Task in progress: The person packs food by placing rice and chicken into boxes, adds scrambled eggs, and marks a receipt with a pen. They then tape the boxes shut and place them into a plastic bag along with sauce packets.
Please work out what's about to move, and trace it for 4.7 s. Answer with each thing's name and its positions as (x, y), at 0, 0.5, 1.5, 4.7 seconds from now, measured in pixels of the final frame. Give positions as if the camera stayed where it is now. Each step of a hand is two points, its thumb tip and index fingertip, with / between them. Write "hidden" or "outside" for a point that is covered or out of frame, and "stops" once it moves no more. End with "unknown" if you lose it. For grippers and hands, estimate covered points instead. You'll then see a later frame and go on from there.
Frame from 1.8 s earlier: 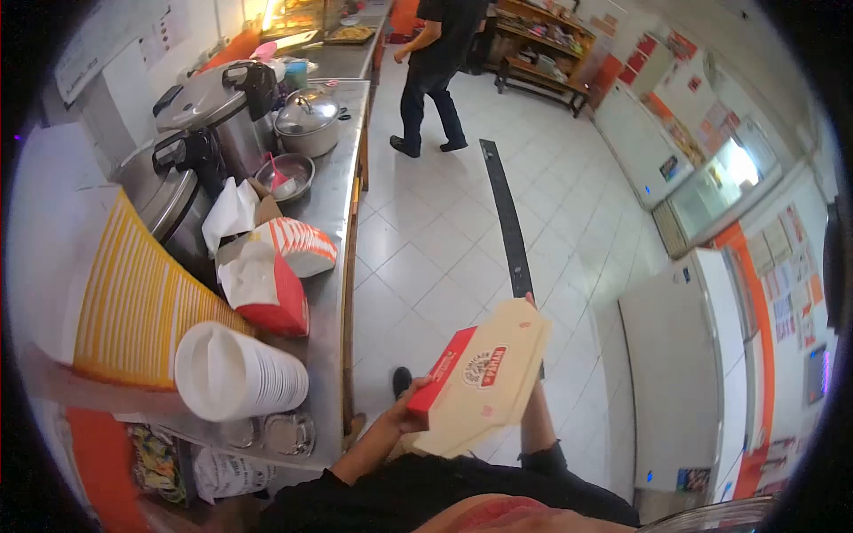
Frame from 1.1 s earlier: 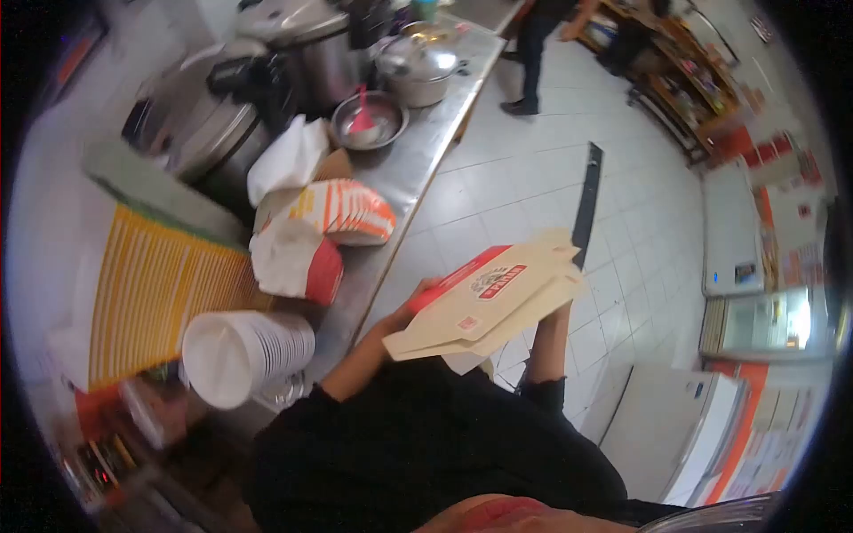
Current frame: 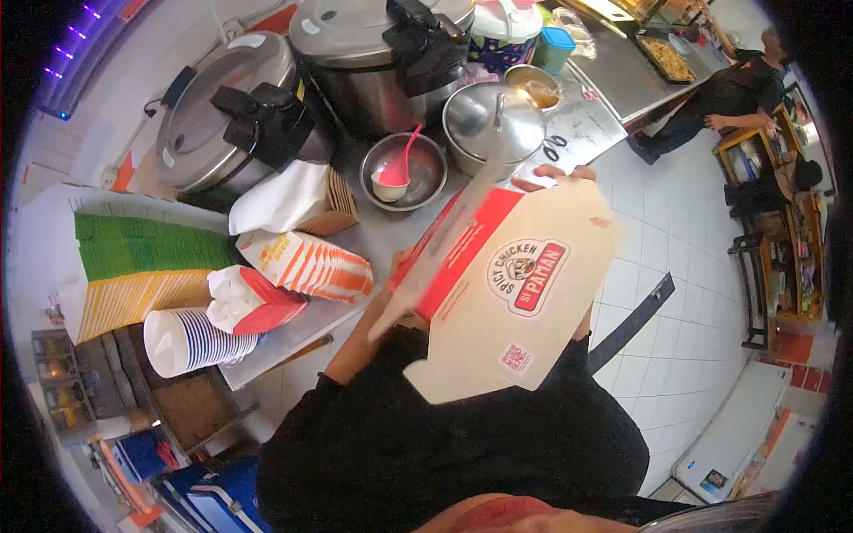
red and cream takeaway box: (433, 251) (507, 258) (581, 122) (581, 122)
red and cream takeaway box: (513, 282) (584, 290) (646, 84) (623, 88)
large steel rice cooker lid: (373, 27) (373, 27) (373, 27) outside
left hand: (413, 249)/(452, 253) (485, 230)/(519, 245) (460, 41)/(430, 38) outside
right hand: (568, 205)/(564, 187) (597, 271)/(591, 262) (658, 96)/(663, 96) outside

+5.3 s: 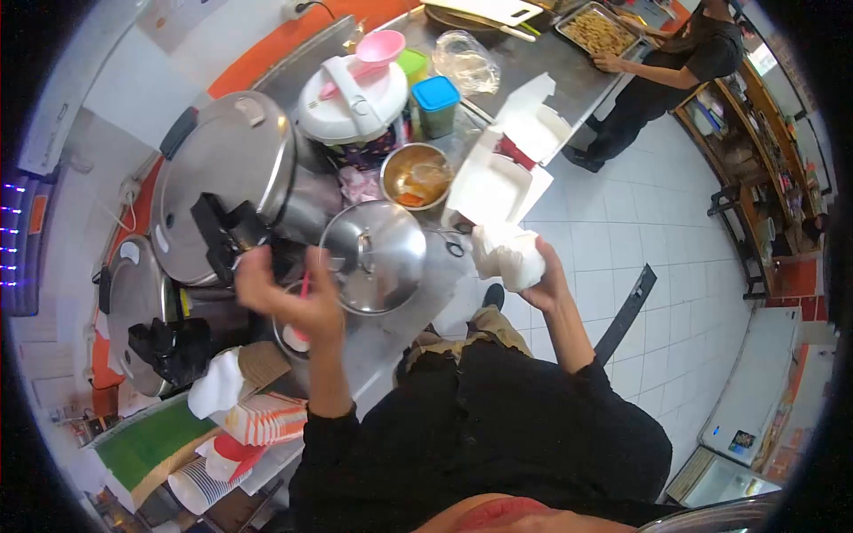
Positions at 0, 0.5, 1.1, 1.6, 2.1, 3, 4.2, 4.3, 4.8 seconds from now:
red and cream takeaway box: (490, 191) (490, 191) (490, 191) (503, 177) (501, 171) (553, 104) (577, 78) (578, 74) (583, 66)
red and cream takeaway box: (536, 127) (536, 127) (536, 127) (536, 127) (520, 119) (596, 56) stops
paper-wrapped rice portion: (496, 248) (511, 225) (474, 199) (483, 205) (567, 87) stops
paper-wrapped rice portion: (521, 264) (552, 239) (539, 180) (507, 154) (584, 73) stops
left hand: (322, 249)/(256, 250) (545, 210)/(538, 202) (487, 164)/(485, 168) (510, 191)/(481, 191) (493, 185)/(461, 202) (531, 119)/(514, 118) (550, 99)/(548, 106) (551, 95)/(548, 101) (553, 108)/(547, 115)
right hand: (543, 236)/(509, 234) (594, 206)/(568, 209) (565, 136)/(551, 148) (517, 149)/(502, 139) (542, 105)/(540, 103) (625, 106)/(624, 108) outside/(625, 0) outside outside

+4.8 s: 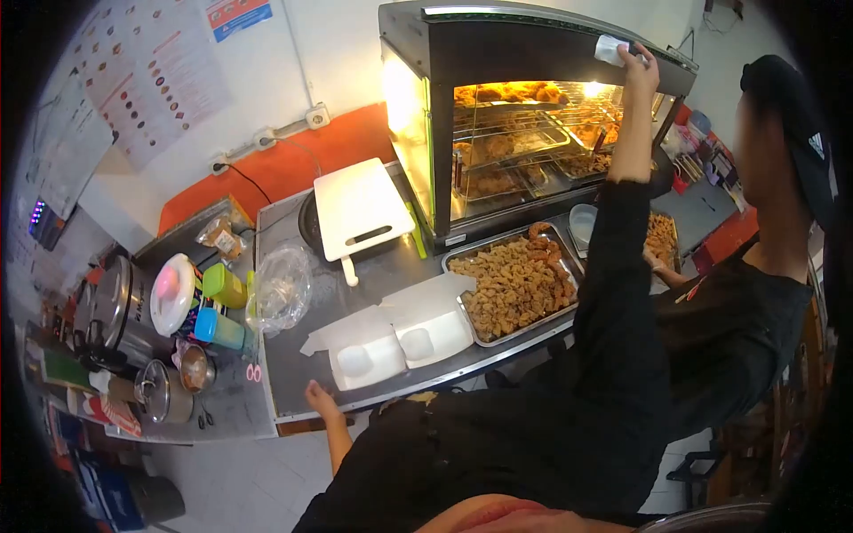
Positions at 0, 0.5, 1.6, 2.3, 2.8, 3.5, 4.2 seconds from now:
white receipt with pink mark: (612, 51) (421, 285) (267, 452) (258, 434) (284, 435) (367, 378) (374, 383)
left hand: (313, 380)/(315, 380) (313, 373)/(309, 370) (302, 424)/(306, 416) (245, 450)/(294, 441) (254, 416)/(302, 406) (349, 345)/(361, 330) (338, 361)/(343, 343)
right hand: (620, 44)/(634, 45) (448, 297)/(436, 246) (296, 475)/(264, 427) (258, 469)/(246, 423) (297, 456)/(290, 418) (386, 404)/(366, 377) (487, 199)/(509, 191)

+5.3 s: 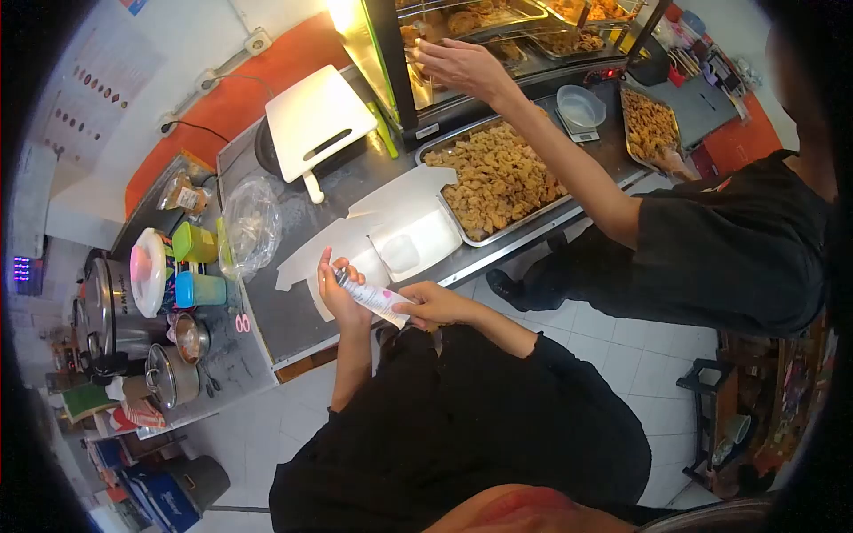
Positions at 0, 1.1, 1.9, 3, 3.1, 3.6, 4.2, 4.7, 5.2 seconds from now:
white receipt with pink mark: (375, 297) (363, 305) (366, 303) (379, 303) (385, 295) (517, 354) (682, 395) (731, 316) (763, 320)
left hand: (321, 264)/(328, 248) (309, 278)/(316, 263) (315, 274)/(320, 260) (326, 270)/(335, 257) (335, 262)/(345, 250) (528, 329)/(533, 342) (692, 378)/(690, 387) (735, 300)/(737, 307) (766, 312)/(767, 315)
right hand: (396, 307)/(398, 315) (391, 315)/(401, 324) (393, 311)/(405, 321) (406, 310)/(415, 321) (414, 308)/(423, 320) (509, 380)/(502, 382) (676, 413)/(667, 412) (731, 356)/(726, 359) (757, 367)/(753, 365)

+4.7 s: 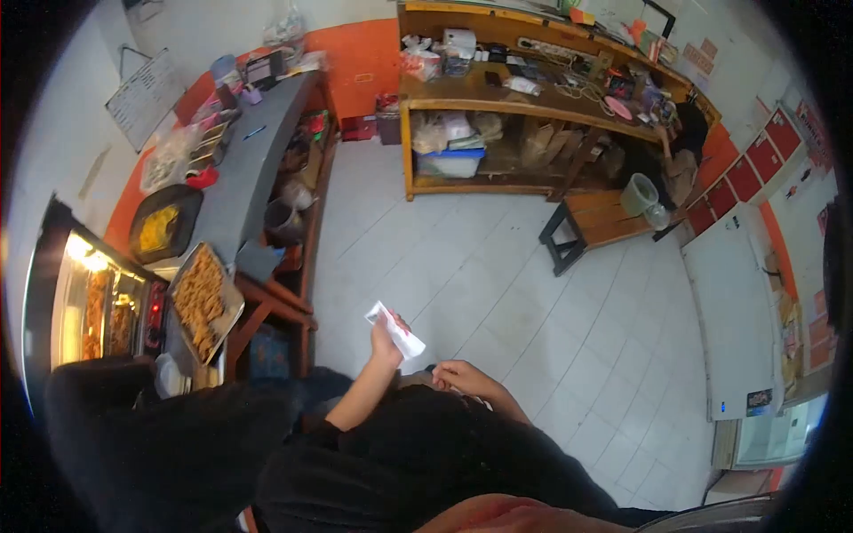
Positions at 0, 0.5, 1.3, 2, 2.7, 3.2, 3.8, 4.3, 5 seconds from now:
white receipt with pink mark: (396, 330) (487, 200) (464, 74) (470, 52) (486, 88) hidden hidden (477, 75) (423, 54)
left hand: (381, 311)/(391, 312) (482, 183)/(486, 185) (460, 68)/(464, 68) (470, 47)/(473, 50) (483, 85)/(486, 90) (471, 80)/(475, 85) (471, 81)/(477, 87) (481, 71)/(482, 78) (422, 57)/(417, 52)
right hand: (437, 375)/(437, 384) (554, 225)/(548, 231) (475, 79)/(473, 85) (482, 61)/(482, 67) (485, 82)/(485, 86) (474, 79)/(475, 82) (474, 83)/(475, 86) (487, 98)/(488, 101) (490, 103)/(493, 108)

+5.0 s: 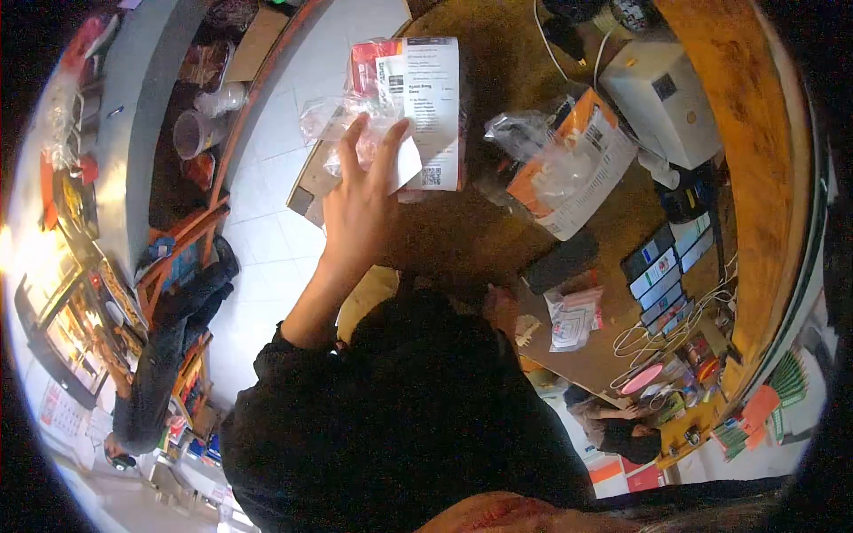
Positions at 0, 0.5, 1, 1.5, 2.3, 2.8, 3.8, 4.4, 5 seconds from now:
white receipt with pink mark: (400, 163) (378, 130) (320, 421) (341, 523) hidden hidden hidden hidden hidden
clear plastic bag with red and green boxes: (400, 115) (408, 117) (437, 192) (491, 240) hidden hidden hidden hidden hidden
left hand: (379, 181)/(398, 126) (390, 155)/(386, 129) (368, 386)/(340, 389) (407, 504)/(352, 502) unknown
right hand: (485, 292)/(488, 288) (475, 274)/(480, 267) (426, 237)/(453, 188) (468, 298)/(523, 238) unknown

